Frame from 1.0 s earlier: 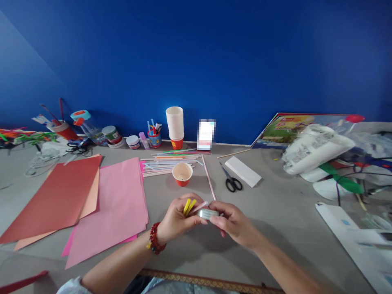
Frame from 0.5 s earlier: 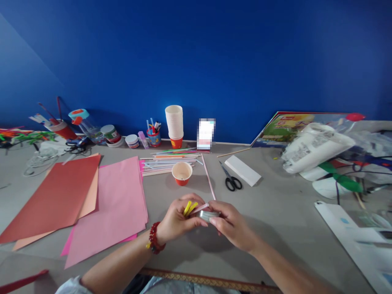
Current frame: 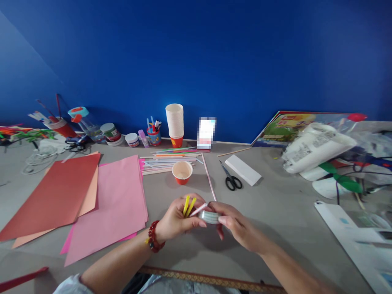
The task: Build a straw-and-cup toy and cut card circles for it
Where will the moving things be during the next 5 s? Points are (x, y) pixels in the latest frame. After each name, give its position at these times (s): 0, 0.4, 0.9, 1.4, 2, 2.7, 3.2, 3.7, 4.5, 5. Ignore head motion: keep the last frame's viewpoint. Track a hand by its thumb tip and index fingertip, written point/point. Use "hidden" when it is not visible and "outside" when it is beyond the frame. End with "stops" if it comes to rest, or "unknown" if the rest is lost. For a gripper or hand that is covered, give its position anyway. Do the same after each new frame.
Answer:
roll of clear tape: (210, 216) (209, 219) (211, 219) (210, 221) (210, 217) (204, 210) (207, 213) (207, 212) (209, 220) (209, 217)
left hand: (207, 226)/(210, 212) (211, 231)/(207, 219) (209, 229)/(207, 216) (214, 235)/(206, 223) (211, 230)/(208, 213) (205, 218)/(201, 206) (207, 222)/(205, 207) (205, 214)/(203, 205) (202, 219)/(203, 214) (203, 215)/(204, 211)
right hand: (216, 217)/(210, 223) (212, 222)/(205, 224) (215, 221)/(206, 226) (211, 224)/(206, 233) (207, 219)/(209, 227) (211, 212)/(201, 209) (209, 213)/(205, 219) (212, 215)/(213, 220) (216, 221)/(218, 225) (211, 217)/(208, 224)

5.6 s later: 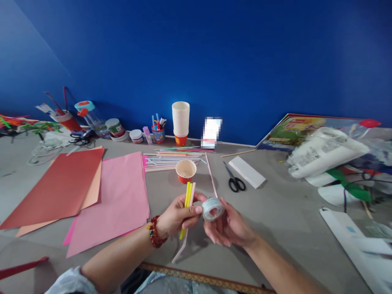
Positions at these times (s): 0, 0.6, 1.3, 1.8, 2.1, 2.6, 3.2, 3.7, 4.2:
bundle of yellow and pink straws: (187, 205) (192, 208) (194, 210) (193, 209) (193, 209) (194, 209) (194, 211) (193, 210) (186, 207)
left hand: (202, 209)/(205, 202) (208, 217)/(208, 212) (204, 211)/(204, 211) (203, 209)/(203, 210) (204, 213)/(202, 211) (203, 212)/(203, 211) (206, 216)/(205, 213) (206, 214)/(203, 212) (202, 200)/(202, 199)
right hand: (217, 196)/(211, 228) (219, 197)/(208, 204) (220, 197)/(210, 209) (221, 198)/(210, 208) (219, 199)/(210, 209) (219, 199)/(210, 208) (225, 201)/(211, 209) (219, 202)/(211, 209) (221, 203)/(210, 203)

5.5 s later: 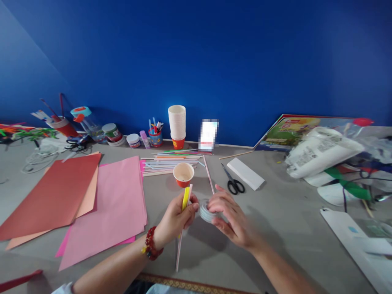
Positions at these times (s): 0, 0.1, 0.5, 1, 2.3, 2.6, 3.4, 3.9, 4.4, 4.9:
bundle of yellow and pink straws: (185, 204) (186, 204) (187, 204) (186, 204) (190, 219) (186, 218) (190, 218) (194, 227) (201, 232) (203, 235)
roll of clear tape: (209, 211) (209, 211) (213, 210) (212, 211) (221, 216) (226, 212) (222, 211) (223, 207) (217, 200) (203, 205)
left hand: (199, 202)/(195, 206) (198, 202)/(195, 208) (196, 202)/(193, 208) (200, 204)/(195, 208) (197, 198)/(205, 207) (200, 203)/(196, 209) (197, 199)/(204, 208) (210, 212)/(213, 217) (218, 219)/(218, 228) (222, 226)/(222, 239)
right hand: (214, 220)/(210, 215) (215, 221)/(211, 216) (214, 214)/(214, 213) (215, 217)/(213, 216) (222, 212)/(224, 220) (228, 211)/(228, 214) (223, 210)/(223, 214) (224, 204)/(224, 209) (223, 192)/(221, 195) (208, 192)/(206, 199)

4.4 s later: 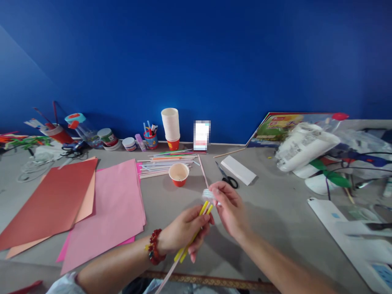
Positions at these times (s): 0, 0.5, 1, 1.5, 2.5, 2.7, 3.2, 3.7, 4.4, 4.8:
bundle of yellow and pink straws: (196, 226) (198, 229) (196, 233) (201, 217) (208, 218) (197, 207) (191, 208) (191, 210) (193, 215) (192, 216)
roll of clear tape: (209, 196) (197, 200) (197, 203) (199, 194) (191, 194) (206, 181) (218, 186) (217, 193) stops
left hand: (211, 213)/(212, 222) (215, 219)/(216, 231) (214, 213)/(213, 226) (212, 211)/(211, 222) (218, 215)/(214, 230) (206, 198)/(204, 213) (198, 190)/(202, 203) (198, 194)/(199, 204) stops
right hand: (214, 188)/(213, 191) (200, 188)/(200, 195) (201, 193)/(199, 199) (204, 181)/(202, 187) (192, 187)/(190, 192) (207, 171)/(205, 176) (207, 183)/(210, 186) (202, 193)/(208, 196) (207, 189)/(211, 194) (206, 191)/(209, 192)

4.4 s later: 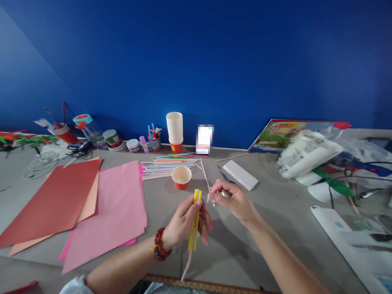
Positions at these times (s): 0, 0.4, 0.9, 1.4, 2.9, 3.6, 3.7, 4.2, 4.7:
roll of clear tape: (221, 195) (220, 196) hidden hidden (218, 200) (217, 200) (217, 199) (217, 214) (218, 206)
right hand: (209, 193)/(214, 198) (208, 195)/(212, 196) (205, 193)/(211, 195) (204, 193)/(211, 197) (203, 200)/(212, 203) (203, 202)/(210, 205) (203, 201)/(211, 205) (207, 200)/(212, 205) (206, 203)/(213, 208)

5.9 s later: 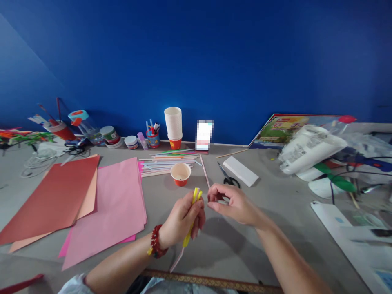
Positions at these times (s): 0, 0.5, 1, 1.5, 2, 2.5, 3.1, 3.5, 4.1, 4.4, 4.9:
left hand: (202, 199)/(200, 209) (200, 197)/(200, 206) (199, 193)/(201, 202) (200, 197)/(203, 207) (202, 197)/(205, 208) (202, 198)/(204, 209) (202, 198)/(206, 205) (203, 199)/(208, 204) (203, 199)/(206, 205) (204, 199)/(208, 203) (205, 201)/(206, 210)
right hand: (210, 202)/(213, 204) (206, 199)/(210, 203) (209, 203)/(210, 208) (204, 203)/(204, 207) (208, 196)/(209, 198) (205, 198)/(205, 199) (202, 197)/(202, 198) (202, 197)/(202, 198) (202, 196)/(202, 196) (202, 197)/(202, 198) (203, 204)/(205, 206)

